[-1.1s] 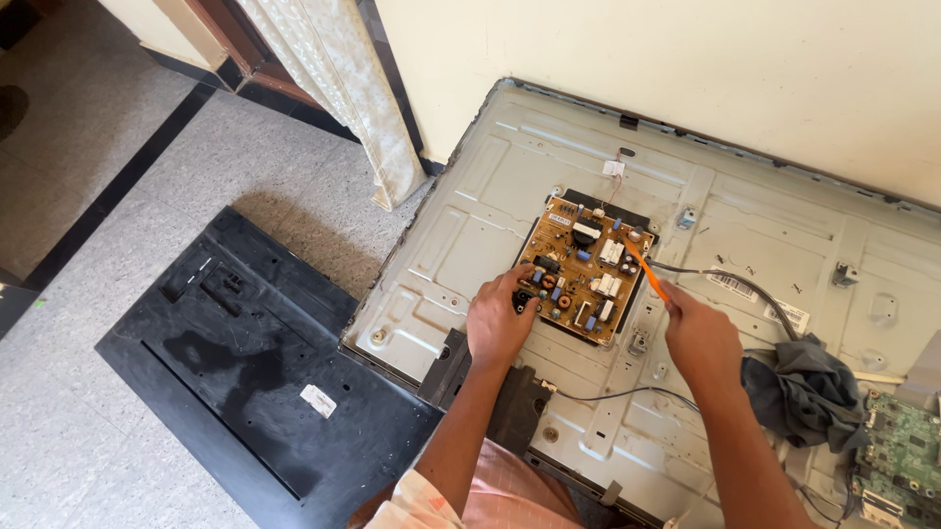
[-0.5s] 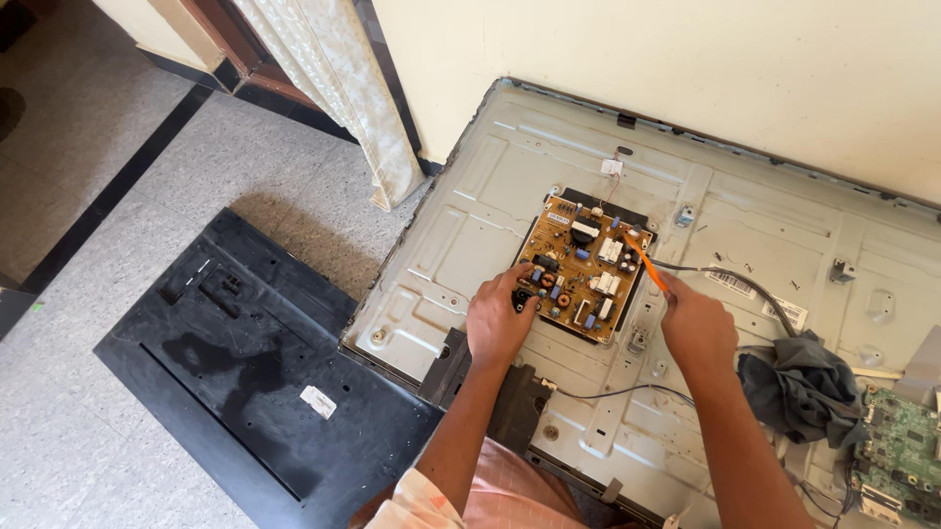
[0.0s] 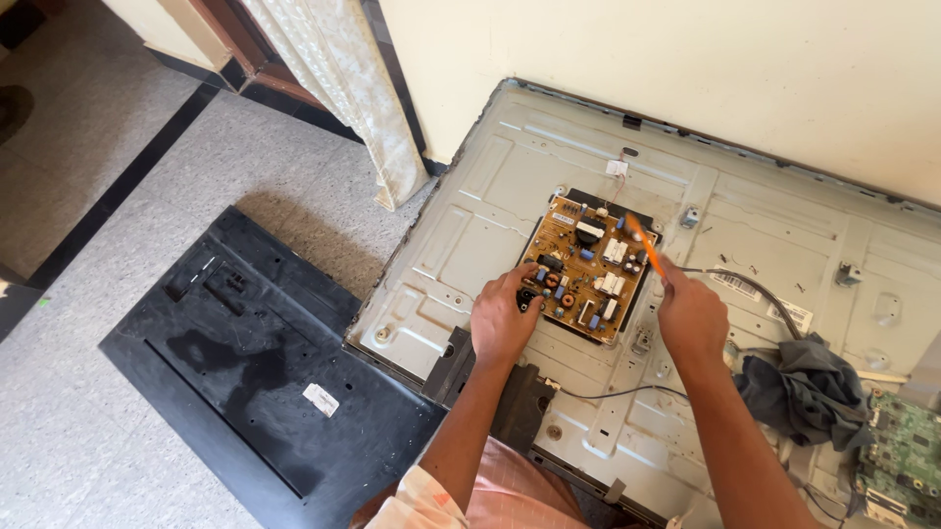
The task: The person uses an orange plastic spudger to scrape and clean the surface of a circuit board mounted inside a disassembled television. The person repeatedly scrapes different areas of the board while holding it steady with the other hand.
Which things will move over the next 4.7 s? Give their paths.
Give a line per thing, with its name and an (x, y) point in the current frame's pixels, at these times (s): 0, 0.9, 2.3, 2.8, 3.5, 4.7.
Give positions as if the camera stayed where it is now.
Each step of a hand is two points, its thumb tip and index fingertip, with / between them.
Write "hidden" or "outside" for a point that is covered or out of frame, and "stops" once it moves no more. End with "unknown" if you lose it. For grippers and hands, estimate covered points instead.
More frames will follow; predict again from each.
orange plastic brush-like cleaning tool: (648, 247) (645, 259) (647, 253) (624, 237) (632, 224) (570, 230)
right hand: (666, 281)/(662, 256) (664, 287)/(660, 262) (669, 274)/(658, 260) (639, 265)/(631, 249) (672, 241)/(646, 219) (583, 256)/(577, 235)

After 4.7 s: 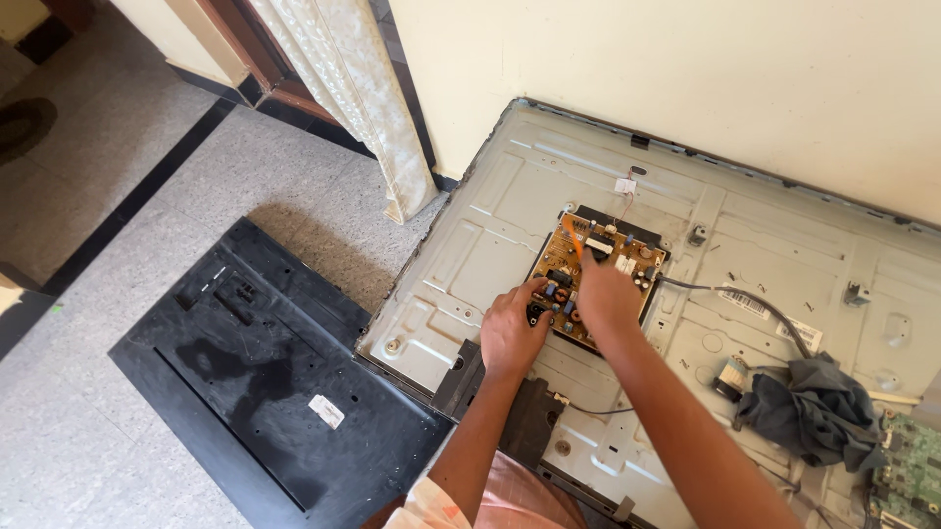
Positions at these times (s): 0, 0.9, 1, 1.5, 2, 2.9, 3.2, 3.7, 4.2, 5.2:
orange plastic brush-like cleaning tool: (578, 245) (597, 278) (594, 270) (605, 309) (611, 297) (667, 311) (694, 289) (667, 276) (643, 281) (642, 290)
right hand: (591, 272)/(585, 250) (618, 318)/(608, 285) (610, 310)/(603, 274) (627, 342)/(617, 320) (647, 316)/(625, 294) (702, 340)/(690, 316) (718, 327)/(710, 303) (699, 314)/(684, 290) (664, 320)/(657, 295) (656, 329)/(652, 303)

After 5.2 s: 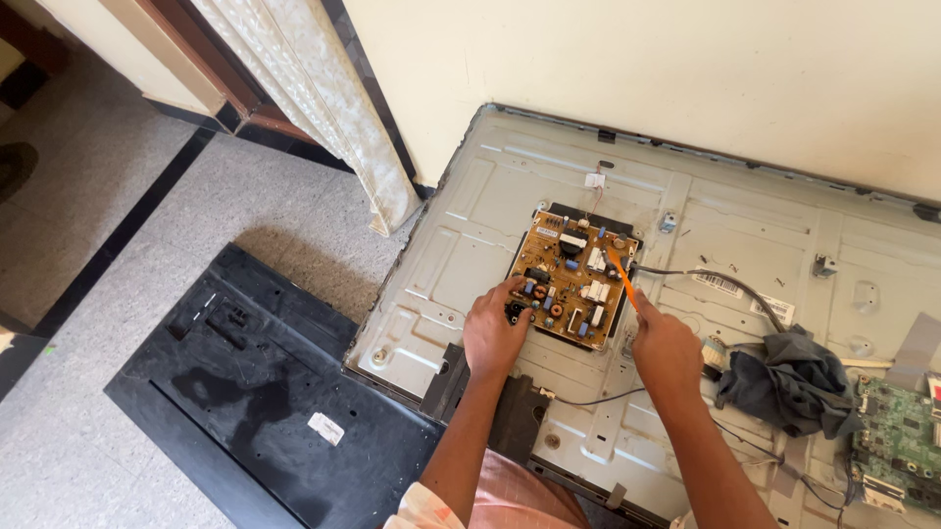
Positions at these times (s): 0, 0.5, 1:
orange plastic brush-like cleaning tool: (625, 281) (610, 294) (610, 288)
right hand: (642, 318)/(636, 292) (628, 334)/(623, 307) (632, 335)/(626, 304)

